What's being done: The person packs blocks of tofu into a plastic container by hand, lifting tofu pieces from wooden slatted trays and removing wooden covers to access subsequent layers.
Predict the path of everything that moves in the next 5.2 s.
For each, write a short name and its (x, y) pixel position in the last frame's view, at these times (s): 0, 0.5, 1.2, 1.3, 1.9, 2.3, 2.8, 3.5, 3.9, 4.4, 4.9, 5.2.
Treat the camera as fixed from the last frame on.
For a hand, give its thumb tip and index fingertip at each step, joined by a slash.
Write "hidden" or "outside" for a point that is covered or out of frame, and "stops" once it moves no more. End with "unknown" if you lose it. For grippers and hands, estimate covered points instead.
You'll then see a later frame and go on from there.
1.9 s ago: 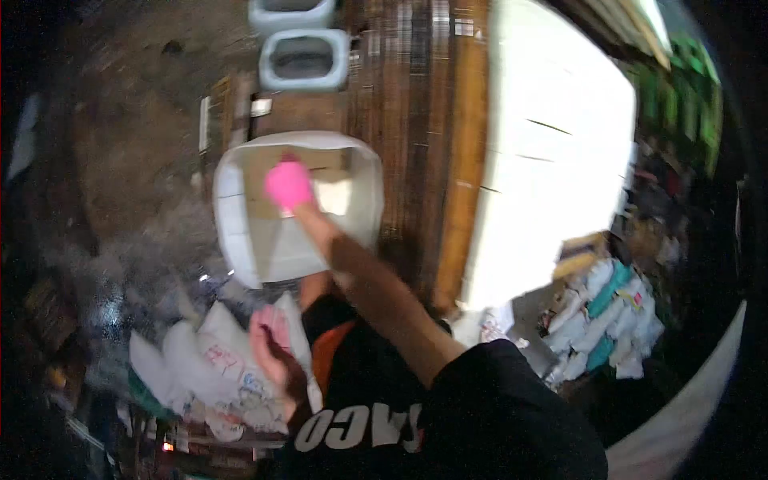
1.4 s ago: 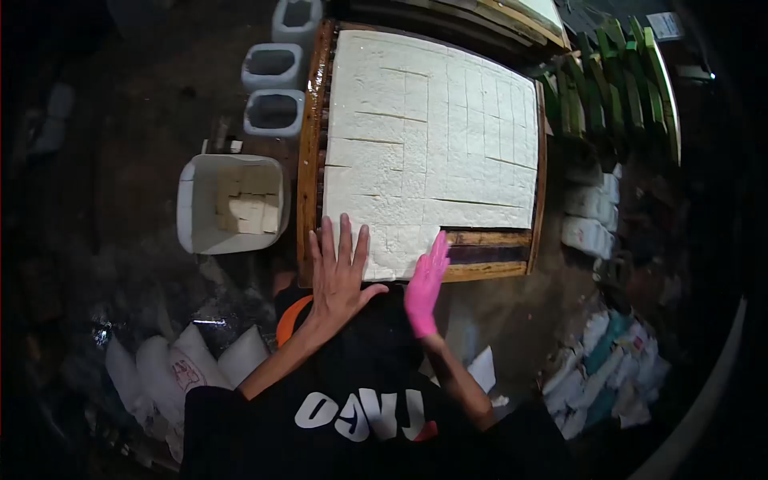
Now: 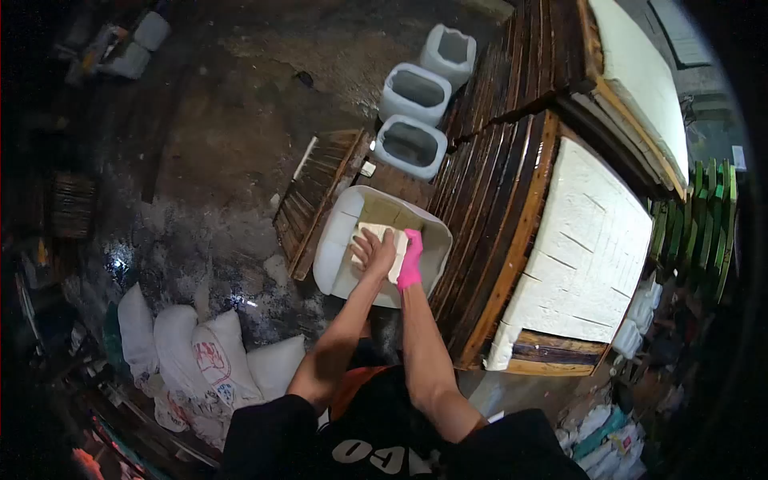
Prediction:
white tofu slab: (382, 248) (398, 247) (389, 257) (389, 257) (389, 257) (389, 257) (389, 257) (389, 257) (389, 257) (389, 257) hidden hidden
white tofu slab: (602, 326) (602, 326) (602, 326) (602, 326) (608, 331) (604, 331) (499, 297) (358, 230) hidden hidden hidden hidden
white tofu slab: (570, 320) (570, 320) (570, 320) (570, 320) (570, 320) (570, 320) (570, 320) (570, 320) (570, 320) (570, 320) (579, 311) (584, 327)
left hand: (390, 227)/(362, 229) (386, 230)/(384, 229) (388, 234)/(390, 226) (406, 255)/(402, 236) (414, 374)/(405, 351) (461, 376)/(454, 351) (506, 308)/(495, 283) (308, 299)/(324, 291) (310, 301)/(317, 287) (563, 356)/(583, 323) (569, 342)/(590, 309) (578, 352)/(596, 311)
right hand: (411, 230)/(397, 229) (417, 225)/(413, 226) (515, 331)/(508, 314) (603, 346)/(601, 330) (627, 321)/(618, 315) (620, 332)/(612, 319) (526, 328)/(522, 316) (342, 214)/(343, 223) (343, 219)/(342, 221) (614, 336)/(618, 325) (611, 308)/(597, 305) (616, 329)/(602, 316)

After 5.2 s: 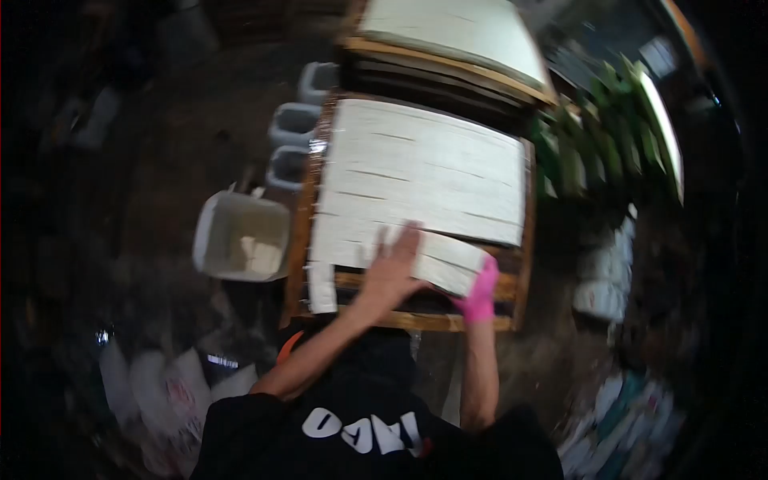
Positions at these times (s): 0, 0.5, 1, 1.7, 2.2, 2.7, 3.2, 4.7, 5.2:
white tofu slab: (446, 264) (301, 227) (263, 259) (260, 255) (261, 246) (263, 250) (261, 248) (254, 255) (254, 255)
white tofu slab: (362, 248) (362, 248) (362, 248) (362, 248) (362, 248) (362, 248) (362, 248) (377, 245) (380, 254)
left hand: (428, 285)/(418, 230) (293, 254)/(267, 224) (213, 270)/(229, 266) (190, 305)/(199, 299) (258, 227)/(257, 226) (270, 251)/(263, 247) (274, 250)/(276, 244) (369, 273)/(339, 218) (377, 280)/(323, 230)
right hand: (483, 252)/(455, 242) (296, 235)/(289, 216) (251, 242)/(254, 253) (261, 242)/(263, 244) (255, 232)/(255, 232) (393, 343)/(394, 338) (390, 350)/(387, 343) (420, 228)/(398, 223) (429, 241)/(392, 227)

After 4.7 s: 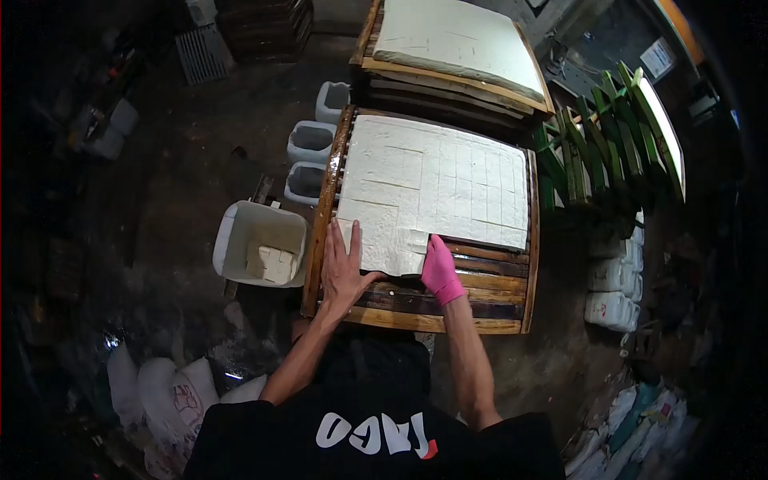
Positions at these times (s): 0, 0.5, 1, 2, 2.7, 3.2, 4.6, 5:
white tofu slab: (391, 250) (399, 252) (276, 256) (295, 264) hidden hidden hidden hidden
white tofu slab: (344, 246) (344, 246) (344, 246) (344, 246) (344, 246) hidden (345, 246) (363, 254)
left hand: (383, 275)/(356, 221) (391, 272)/(342, 229) (255, 253)/(262, 270) (198, 279)/(211, 273) (197, 292)/(206, 287) (198, 293)/(209, 289) (318, 240)/(328, 226) (333, 255)/(330, 235)
right hand: (431, 233)/(410, 229) (438, 239)/(404, 228) (271, 246)/(276, 252) (289, 247)/(292, 248) (296, 281)/(297, 277) (299, 274)/(303, 272) (346, 245)/(366, 228) (367, 249)/(363, 242)

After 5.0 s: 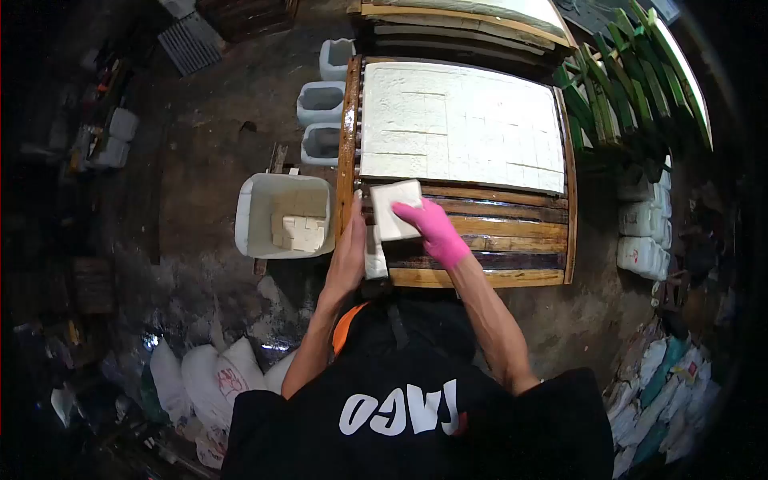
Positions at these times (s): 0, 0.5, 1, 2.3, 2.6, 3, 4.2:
white tofu slab: (395, 211) (387, 248) (335, 230) (303, 225) (303, 225) (303, 225) hidden
white tofu slab: (542, 175) (542, 175) (542, 175) (542, 175) (542, 175) (535, 179) (298, 208)
left hand: (362, 219)/(355, 196) (380, 280)/(349, 228) (314, 262)/(286, 201) (234, 286)/(236, 281) (250, 268)/(253, 260) (293, 334)/(299, 338) (272, 193)/(271, 203)
right hand: (398, 206)/(392, 198) (411, 225)/(394, 223) (350, 190)/(309, 197) (280, 205)/(285, 206) (494, 172)/(496, 164) (566, 162)/(559, 154) (306, 197)/(298, 199)

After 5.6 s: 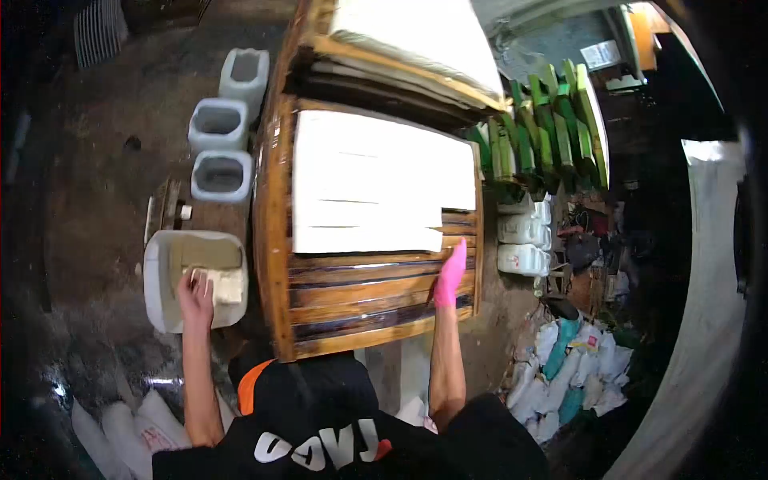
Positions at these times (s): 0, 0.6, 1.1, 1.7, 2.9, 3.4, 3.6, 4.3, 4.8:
white tofu slab: (415, 236) (414, 224) (415, 268) (194, 280) (208, 289) (208, 289) (208, 289) hidden hidden
white tofu slab: (358, 235) (358, 235) (358, 235) (358, 235) (358, 235) (357, 223) (368, 227) (200, 289) (213, 288)
left hand: (194, 276)/(194, 267) (228, 377)/(222, 356) (342, 303)/(301, 273) (173, 302)/(185, 295) (292, 279)/(265, 235) (354, 252)/(337, 202) (364, 257)/(337, 204) (183, 300)/(195, 293) (141, 360)/(143, 347)
right hand: (450, 242)/(454, 234) (437, 206)/(412, 206) (454, 270)/(420, 245) (176, 259)/(178, 273) (403, 230)/(408, 219) (401, 200)/(371, 203) (412, 210)/(376, 210) (179, 269)/(187, 282) (196, 266)/(205, 269)

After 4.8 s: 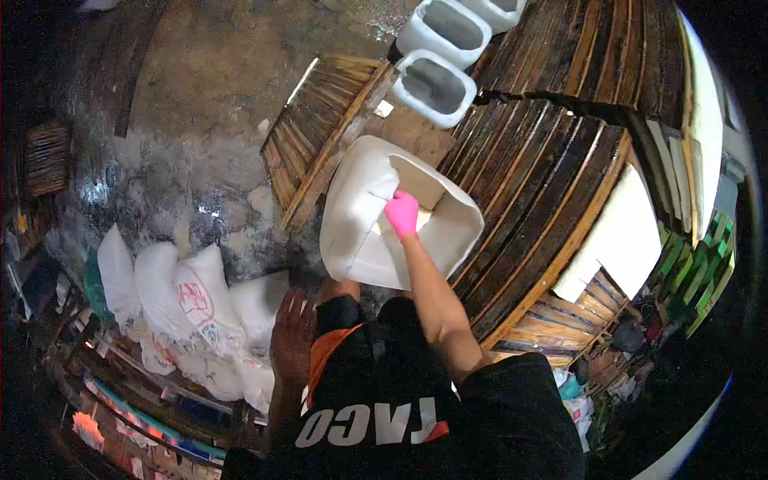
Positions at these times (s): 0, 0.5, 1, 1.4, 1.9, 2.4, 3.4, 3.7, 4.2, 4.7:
white tofu slab: (633, 284) (633, 284) (633, 284) (633, 284) (612, 335) (421, 247) (394, 224) stops
white tofu slab: (621, 265) (621, 265) (621, 265) (621, 265) (621, 265) (621, 265) (621, 265) (621, 265) (621, 260) (628, 287)
left hand: (297, 318)/(303, 297) (449, 317)/(444, 276) (501, 371)/(506, 348) (422, 394)/(415, 376) (549, 396)/(558, 378) (398, 247)/(392, 239) (346, 306)/(361, 281) (365, 344)/(372, 311) (408, 406)/(407, 378) (444, 417)/(436, 390)
right hand: (386, 190)/(389, 194) (502, 294)/(502, 275) (638, 286)/(643, 281) (653, 282)/(644, 269) (624, 354)/(629, 327) (419, 234)/(403, 239) (409, 207)/(409, 203) (622, 309)/(628, 294) (644, 268)/(634, 255) (643, 297)/(642, 278)

